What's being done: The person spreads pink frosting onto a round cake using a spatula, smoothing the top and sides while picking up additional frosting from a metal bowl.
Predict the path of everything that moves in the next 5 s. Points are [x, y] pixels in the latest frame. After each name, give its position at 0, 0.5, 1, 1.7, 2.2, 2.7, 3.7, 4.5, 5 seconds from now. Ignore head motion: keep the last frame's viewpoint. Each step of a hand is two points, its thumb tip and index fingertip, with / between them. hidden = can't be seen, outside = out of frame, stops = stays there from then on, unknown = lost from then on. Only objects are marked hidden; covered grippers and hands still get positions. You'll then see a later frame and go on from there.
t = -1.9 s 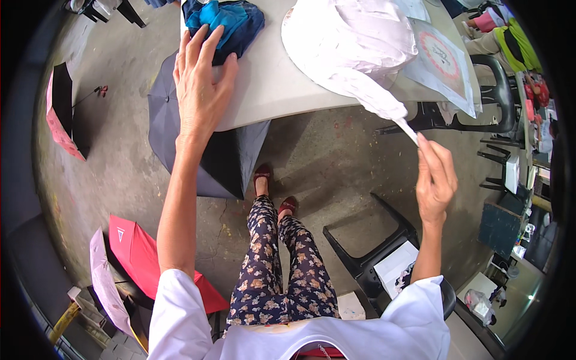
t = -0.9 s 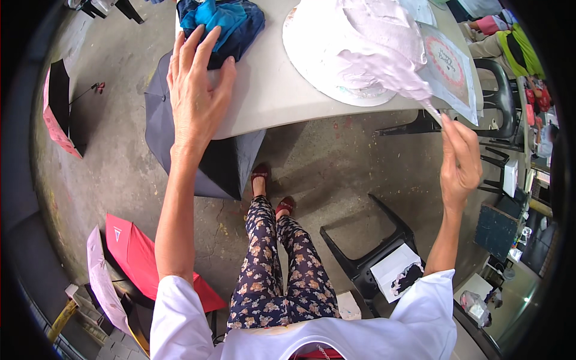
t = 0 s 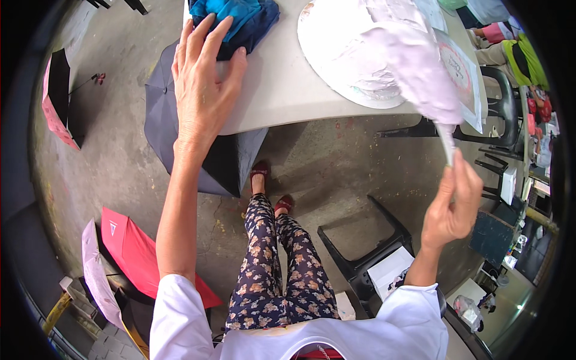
white spatula: [438, 112] [373, 98] [409, 113] [403, 113] [495, 117] [374, 137] [456, 63] [375, 129] [418, 130]
right hand: [446, 163]/[454, 147] [398, 151]/[398, 127] [425, 169]/[430, 150] [421, 169]/[425, 147] [469, 180]/[483, 163] [414, 157]/[419, 150] [476, 129]/[484, 118] [365, 184]/[361, 153] [408, 183]/[410, 157]

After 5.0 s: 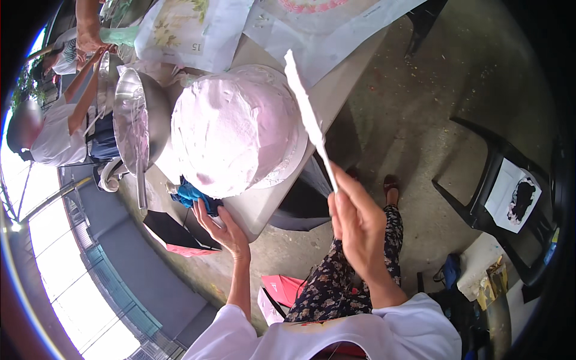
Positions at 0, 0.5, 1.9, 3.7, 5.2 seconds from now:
white spatula: [315, 133] [281, 135] [282, 113] [224, 86] [239, 82]
left hand: [220, 208]/[200, 199] [220, 209]/[200, 201] [235, 207]/[212, 197] stops
right hand: [338, 197]/[328, 167] [322, 192]/[311, 160] [322, 157]/[304, 128] [268, 99]/[241, 83] [288, 74]/[247, 67]

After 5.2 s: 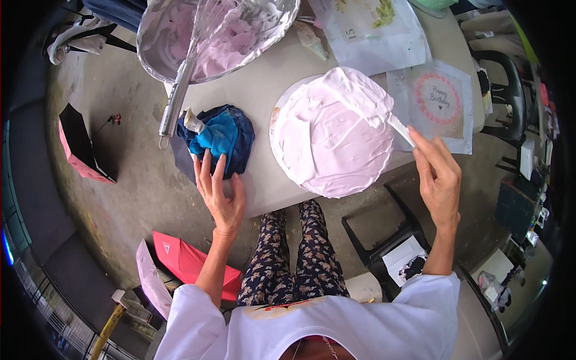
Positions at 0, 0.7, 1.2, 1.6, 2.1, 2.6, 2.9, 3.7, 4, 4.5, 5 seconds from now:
white spatula: [383, 112] [329, 178] [363, 134] [379, 117] [387, 90] [351, 106] [326, 124] [337, 181] [363, 170] [388, 122] [369, 97]
right hand: [418, 153]/[413, 130] [376, 204]/[366, 186] [397, 169]/[396, 150] [410, 155]/[409, 136] [416, 129]/[413, 111] [390, 143]/[385, 125] [372, 161]/[362, 138] [387, 195]/[371, 182] [400, 182]/[395, 170] [420, 142]/[415, 127] [410, 123]/[401, 105]

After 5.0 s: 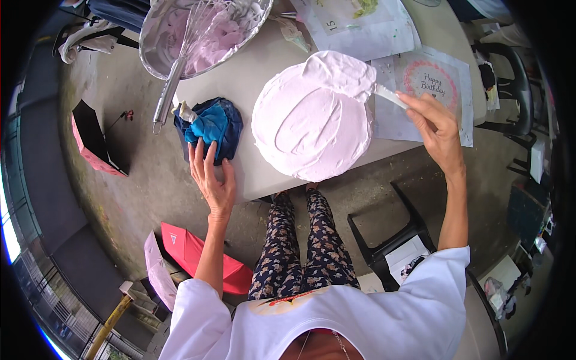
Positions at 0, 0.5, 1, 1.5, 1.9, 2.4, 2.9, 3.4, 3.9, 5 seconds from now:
white spatula: [365, 85] [376, 65] [297, 8] [235, 1] outside outside outside outside [366, 75] [379, 161]
metal whisk: [178, 65] [178, 65] [178, 65] [179, 52] [172, 52] [158, 50] [171, 49] [145, 50] [169, 44] [169, 44]
right hand: [410, 111]/[399, 92] [414, 96]/[400, 85] [382, 32]/[360, 11] [298, 1]/outside outside outside outside outside [422, 108]/[412, 89] [424, 199]/[421, 175]

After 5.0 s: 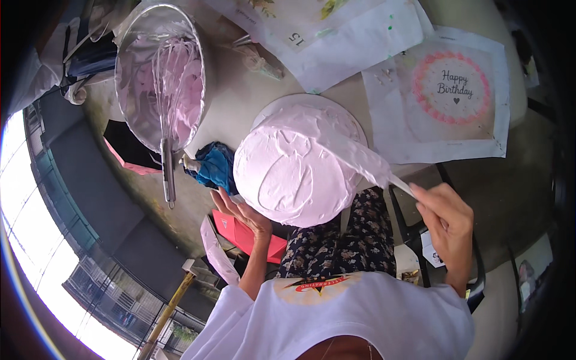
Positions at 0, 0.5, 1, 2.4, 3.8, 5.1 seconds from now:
white spatula: [378, 171] [379, 151] [366, 204] [379, 125] [240, 39] [197, 53]
metal whisk: [167, 130] [167, 130] [167, 130] [167, 130] [159, 121] [149, 125]
left hand: [244, 207]/[222, 191] [254, 202]/[235, 181] [267, 202]/[252, 177] [256, 200]/[244, 179] [198, 139]/[191, 127] [185, 150]/[171, 133]
right hand: [423, 205]/[416, 187] [411, 194]/[410, 174] [402, 229]/[398, 220] [429, 152]/[418, 134] [295, 51]/[293, 31] [236, 44]/[237, 27]

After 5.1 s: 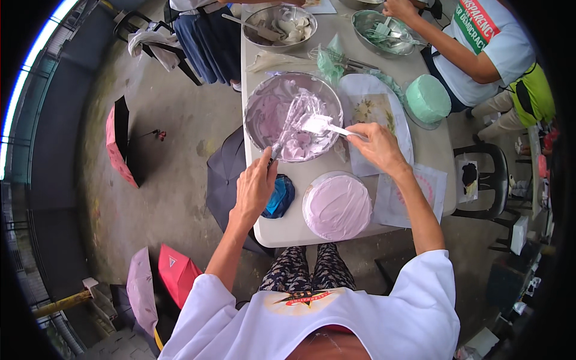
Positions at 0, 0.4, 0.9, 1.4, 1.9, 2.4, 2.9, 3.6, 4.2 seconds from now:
white spatula: [328, 127] [337, 125] [328, 124] [343, 125] [335, 123] [331, 114] [331, 117] [410, 174] [378, 205]
metal whisk: [284, 135] [276, 134] [297, 138] [274, 131] [276, 128] [291, 134] [292, 137] [282, 138] [282, 138]
left hand: [274, 164]/[268, 149] [269, 166]/[261, 150] [285, 175]/[278, 154] [267, 163]/[259, 145] [269, 161]/[263, 141] [280, 174]/[273, 152] [277, 179]/[270, 157] [273, 167]/[263, 135] [275, 229]/[268, 213]
right hand: [351, 138]/[349, 131] [357, 138]/[348, 142] [347, 134]/[336, 139] [363, 138]/[352, 144] [355, 134]/[344, 141] [342, 128]/[340, 129] [346, 131]/[348, 125] [421, 208]/[422, 194] [389, 227]/[383, 223]

